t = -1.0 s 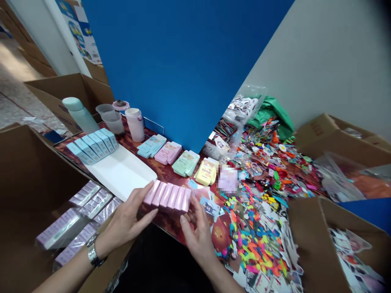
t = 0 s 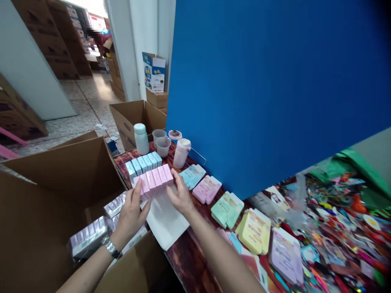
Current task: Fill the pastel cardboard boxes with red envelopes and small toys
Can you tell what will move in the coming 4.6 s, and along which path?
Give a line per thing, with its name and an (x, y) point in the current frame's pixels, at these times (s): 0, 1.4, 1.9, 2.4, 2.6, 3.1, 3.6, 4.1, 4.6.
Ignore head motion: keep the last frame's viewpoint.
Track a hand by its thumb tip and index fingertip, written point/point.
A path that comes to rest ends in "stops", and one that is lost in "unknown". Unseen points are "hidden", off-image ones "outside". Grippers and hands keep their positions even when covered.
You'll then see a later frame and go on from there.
green cardboard box: hidden (224, 208) (236, 261) outside outside outside outside outside outside
left hand: (149, 199)/(140, 179) (156, 199)/(139, 180) (239, 266)/(233, 231) outside outside outside/(280, 290) outside/(267, 287) outside/(243, 270) outside/(248, 274)
right hand: (168, 187)/(172, 169) (225, 211)/(231, 194) (250, 260)/(243, 244) outside outside outside outside outside outside

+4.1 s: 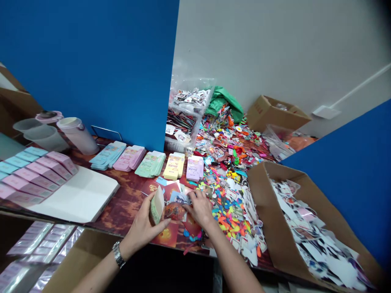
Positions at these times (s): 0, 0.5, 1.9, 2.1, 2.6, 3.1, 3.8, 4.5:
green cardboard box: (158, 206) (161, 204) (179, 205) (179, 201) (182, 200) (182, 200) (178, 197) (173, 202)
small toy in clear bag: hidden hidden hidden hidden hidden (212, 162) (214, 160) (178, 189)
left hand: (166, 216)/(155, 193) (165, 211)/(158, 193) (177, 211)/(179, 192) (176, 208)/(178, 189) (181, 209)/(179, 185) (180, 209)/(178, 186) (178, 207)/(175, 186) (174, 210)/(170, 185)
right hand: (186, 204)/(188, 196) (194, 197)/(188, 195) (188, 202)/(184, 200) (186, 205)/(178, 196) (211, 161)/(207, 154) (211, 167)/(211, 159) (214, 158)/(215, 156) (184, 200)/(177, 199)

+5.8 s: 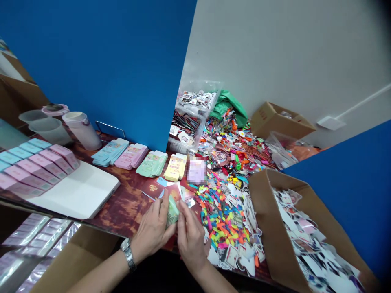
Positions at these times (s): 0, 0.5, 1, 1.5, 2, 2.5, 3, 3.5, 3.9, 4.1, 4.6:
green cardboard box: (172, 211) (161, 211) (113, 195) (108, 202) stops
green cardboard box: hidden hidden (150, 163) (145, 177) (162, 196) (164, 202) (167, 204) (161, 203) (158, 203) (159, 202) (172, 210)
dark red envelope: hidden hidden (175, 215) (175, 215) (175, 215) (175, 215) (175, 215) (175, 215) (177, 215) (190, 200) (192, 213)
left hand: (172, 217)/(167, 190) (161, 218)/(161, 191) (115, 198)/(111, 180) (154, 184)/(134, 162) (166, 202)/(160, 182) (170, 209)/(161, 183) (168, 214)/(163, 186) unknown
right hand: (183, 216)/(180, 200) (168, 217)/(164, 200) (150, 169)/(152, 151) (153, 168)/(147, 159) (168, 203)/(163, 199) (171, 201)/(164, 197) (178, 203)/(177, 190) (179, 217)/(179, 205) (185, 216)/(185, 211) (204, 204)/(199, 202) (193, 213)/(187, 205)

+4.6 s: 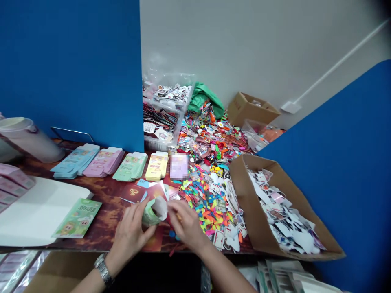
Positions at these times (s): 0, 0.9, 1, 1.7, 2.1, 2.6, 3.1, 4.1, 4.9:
green cardboard box: (154, 212) (164, 206) (165, 206) (164, 206) (162, 207) (163, 207) (159, 200) (152, 209) (97, 215)
small toy in clear bag: hidden hidden hidden hidden hidden (193, 158) (163, 185) hidden hidden
small dark sticker: hidden (190, 183) (178, 194) hidden hidden hidden hidden hidden hidden
left hand: (152, 220)/(150, 199) (163, 214)/(160, 193) (164, 214)/(162, 193) (163, 213)/(158, 192) (160, 214)/(156, 192) (160, 214)/(157, 193) (162, 206)/(155, 185) (154, 217)/(145, 189) (105, 218)/(94, 197)
right hand: (174, 210)/(167, 203) (192, 184)/(190, 189) (183, 195)/(181, 199) (189, 171)/(186, 169) (191, 159)/(194, 157) (193, 161)/(194, 160) (168, 188)/(164, 180) (160, 206)/(150, 201) (134, 195)/(129, 183)

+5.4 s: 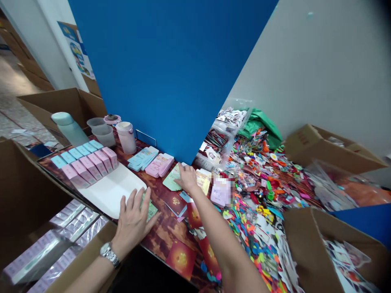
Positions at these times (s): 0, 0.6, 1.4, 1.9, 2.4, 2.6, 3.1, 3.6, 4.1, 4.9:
green cardboard box: (148, 208) (142, 217) stops
green cardboard box: (175, 177) (189, 208) (198, 228) (199, 232) (197, 240) (187, 217) (185, 214) (189, 229) (197, 235) (202, 236)
red envelope with gold emblem: (181, 260) (181, 260) (181, 260) (181, 260) (181, 260) (181, 260) (195, 253) (206, 230) hidden hidden
left hand: (157, 210)/(151, 188) (191, 217)/(182, 193) (197, 235)/(195, 206) (195, 233)/(195, 204) (205, 251)/(197, 207) (196, 235)/(187, 200) (187, 228)/(183, 200) (188, 235)/(189, 218) (195, 241)/(199, 221) (197, 242)/(200, 220)
right hand: (177, 179)/(179, 163) (199, 216)/(200, 203) (206, 229)/(200, 222) (203, 245)/(205, 223) (212, 228)/(208, 219) (190, 256)/(191, 239) (208, 254)/(204, 248) (221, 240)/(210, 228) (218, 246)/(210, 235) (253, 235)/(250, 236)

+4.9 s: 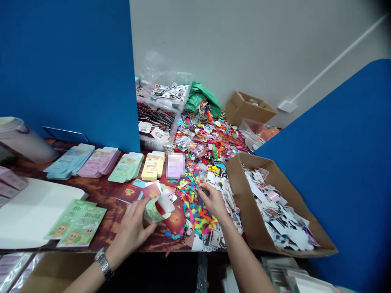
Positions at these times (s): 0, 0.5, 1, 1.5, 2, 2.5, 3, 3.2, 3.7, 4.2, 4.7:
green cardboard box: (156, 211) (164, 208) (164, 205) (165, 204) (162, 197) (161, 201) (161, 197) (161, 200) (158, 197) (155, 206) (151, 209)
small toy in clear bag: hidden hidden hidden (202, 162) (186, 175) (166, 186) hidden hidden hidden hidden hidden
small dark sticker: (203, 190) (172, 202) hidden hidden hidden hidden hidden hidden hidden hidden hidden
left hand: (153, 218)/(151, 199) (163, 216)/(162, 196) (162, 212)/(159, 192) (162, 212)/(160, 192) (163, 204)/(157, 186) (161, 206)/(158, 188) (160, 205)/(155, 185) (159, 207)/(155, 188) (158, 205)/(152, 185) (157, 213)/(155, 193) (154, 216)/(147, 191)
right hand: (199, 189)/(199, 192) (175, 205)/(169, 200) (196, 173)/(193, 171) (201, 163)/(204, 162) (190, 170)/(189, 164) (170, 188)/(167, 190) (193, 161)/(192, 159) (190, 158)/(193, 158) (178, 172)/(174, 169) (166, 199)/(160, 188) (161, 204)/(154, 201)

